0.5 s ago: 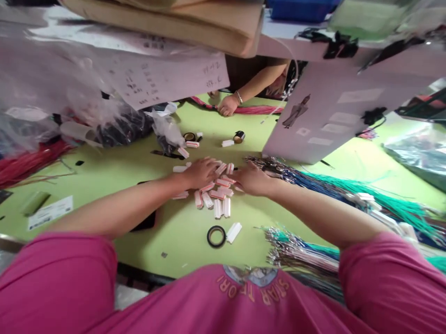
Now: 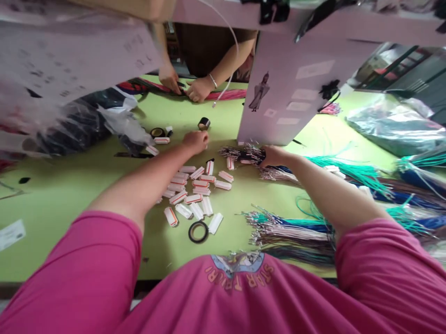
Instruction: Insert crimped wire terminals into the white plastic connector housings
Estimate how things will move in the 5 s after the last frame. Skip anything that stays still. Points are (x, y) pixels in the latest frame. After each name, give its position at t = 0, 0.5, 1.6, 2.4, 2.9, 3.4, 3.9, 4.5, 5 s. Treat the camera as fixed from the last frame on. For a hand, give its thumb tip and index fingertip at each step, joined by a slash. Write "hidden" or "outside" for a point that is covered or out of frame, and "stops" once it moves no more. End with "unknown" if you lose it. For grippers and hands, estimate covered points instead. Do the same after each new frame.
clear plastic bag of white connectors: hidden hidden outside (3, 130) outside outside outside (100, 202) (107, 207)
black smartphone: (123, 207) (123, 207) (123, 207) (123, 207) (123, 207) (113, 215) (84, 217) stops
bundle of dark crimped wires: (275, 160) (282, 151) (282, 155) stops
left hand: (206, 144)/(206, 141) (246, 178)/(258, 169) (72, 140)/(73, 129) (48, 105)/(39, 101) outside unknown
right hand: (261, 166)/(260, 154) (266, 151)/(266, 147) (169, 176)/(164, 166) (175, 188)/(167, 178) (180, 185)/(174, 177) (110, 228)/(108, 202) (142, 203)/(142, 188) (162, 264)/(154, 249) (272, 270)/(253, 252)

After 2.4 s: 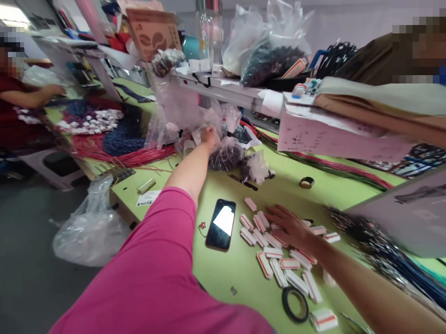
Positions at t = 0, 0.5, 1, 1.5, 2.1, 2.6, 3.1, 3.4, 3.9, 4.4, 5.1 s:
clear plastic bag of white connectors: (199, 139) (171, 149) (101, 277) (187, 276) (251, 217) (262, 225) (276, 245) (286, 259) (282, 257) stops
white connector housing: hidden hidden hidden hidden hidden hidden hidden hidden hidden (261, 267) outside
left hand: (220, 134)/(217, 130) (157, 121)/(159, 122) (47, 235)/(58, 235) (164, 215)/(173, 212) (253, 193)/(252, 187) (257, 229)/(252, 203) unknown
right hand: (271, 230)/(263, 214) (278, 230)/(270, 217) (220, 235)/(220, 210) (245, 228)/(245, 213) (263, 318)/(251, 288) outside unknown

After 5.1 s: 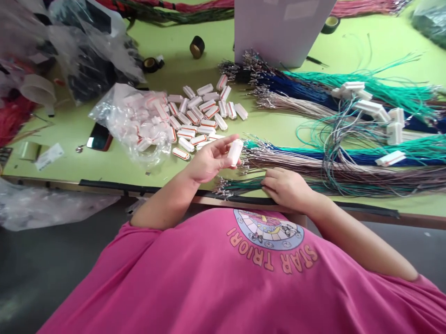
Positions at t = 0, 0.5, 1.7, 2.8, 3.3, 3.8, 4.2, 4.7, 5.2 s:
white connector housing: (235, 152) (233, 155) (244, 165) (243, 169) (236, 176) (258, 157) (266, 156) (264, 159) (263, 165)
left hand: (234, 164)/(239, 136) (234, 163)/(239, 137) (244, 171)/(249, 151) (246, 181)/(246, 162) (237, 184)/(244, 170) (266, 170)/(266, 152) (273, 160)/(271, 143) (271, 163)/(269, 148) (273, 172)/(267, 158)
right hand: (263, 185)/(266, 189) (270, 183)/(269, 189) (257, 171)/(254, 178) (254, 174)/(254, 181) (269, 170)/(268, 173) (272, 173)/(264, 170) (281, 162)/(277, 170) (280, 164)/(277, 171) (267, 172)/(263, 177)

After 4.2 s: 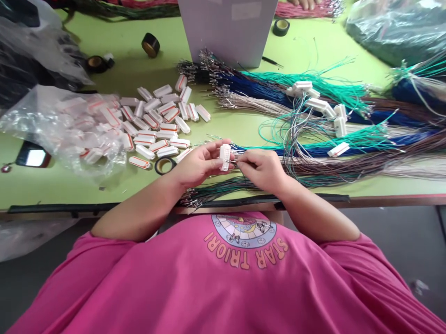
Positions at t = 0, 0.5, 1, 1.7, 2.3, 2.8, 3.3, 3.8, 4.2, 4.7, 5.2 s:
white connector housing: (225, 157) (225, 160) (225, 166) (216, 166) (213, 171) (218, 159) (228, 163) (229, 162) (230, 163) (232, 165) (226, 166)
left hand: (229, 162)/(230, 143) (230, 164)/(230, 148) (233, 173)/(230, 158) (218, 170)/(220, 165) (214, 181)/(221, 170) (225, 166)/(225, 150) (232, 167)/(234, 152) (235, 166)/(233, 152) (238, 168)/(232, 153) (241, 178)/(233, 159) (232, 172)/(231, 161)
right hand: (240, 162)/(239, 170) (240, 164)/(241, 171) (231, 173)/(230, 177) (259, 169)/(258, 172) (249, 166)/(250, 171) (273, 148)/(264, 152) (243, 162)/(238, 166) (243, 165)/(244, 172) (239, 164)/(237, 170) (237, 167)/(235, 172) (256, 157)/(254, 163)

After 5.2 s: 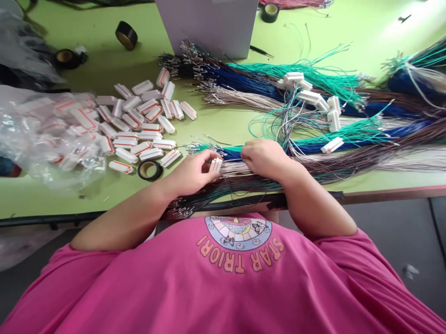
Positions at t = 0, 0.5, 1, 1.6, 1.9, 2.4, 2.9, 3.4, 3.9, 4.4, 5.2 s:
white connector housing: (215, 167) (217, 175) (220, 179) (219, 174) (218, 165) (218, 162) (220, 165) (217, 167) (218, 175) (219, 174) (217, 169)
left hand: (221, 174)/(221, 162) (223, 183)/(221, 170) (224, 187)/(227, 175) (226, 180)/(224, 166) (225, 170)/(223, 155) (225, 166)/(223, 150) (229, 175)/(226, 158) (223, 174)/(222, 159) (222, 184)/(225, 169) (225, 183)/(226, 170) (225, 178)/(227, 163)
right hand: (247, 157)/(246, 162) (252, 158)/(244, 159) (239, 163)/(236, 168) (245, 160)/(237, 155) (235, 157)/(227, 156) (237, 163)/(235, 170) (231, 166)/(229, 173) (241, 147)/(238, 151) (241, 145)/(238, 146) (237, 152)/(234, 154) (222, 162)/(209, 155)

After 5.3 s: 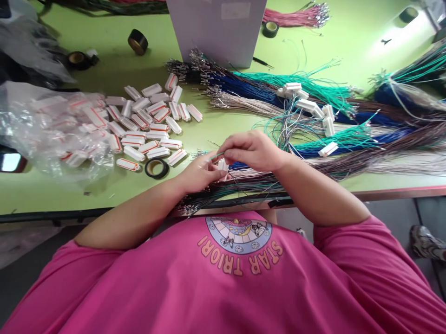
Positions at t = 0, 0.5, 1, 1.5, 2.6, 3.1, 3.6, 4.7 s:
white connector housing: (223, 165) (223, 161) (222, 162) (222, 162) (290, 87) (299, 92) (311, 98) (311, 98)
white connector housing: (177, 158) (177, 158) (177, 158) (177, 158) (177, 158) (177, 158) (177, 153) (218, 145)
left hand: (232, 174)/(231, 162) (231, 164)/(228, 152) (230, 164)/(227, 152) (232, 165)/(227, 153) (252, 188)/(250, 158) (250, 188)/(248, 159) (179, 158)/(180, 137) (202, 145)/(203, 139)
right hand: (226, 154)/(217, 156) (243, 156)/(241, 162) (242, 157)/(243, 166) (239, 158)/(240, 166) (291, 102)/(291, 116) unknown

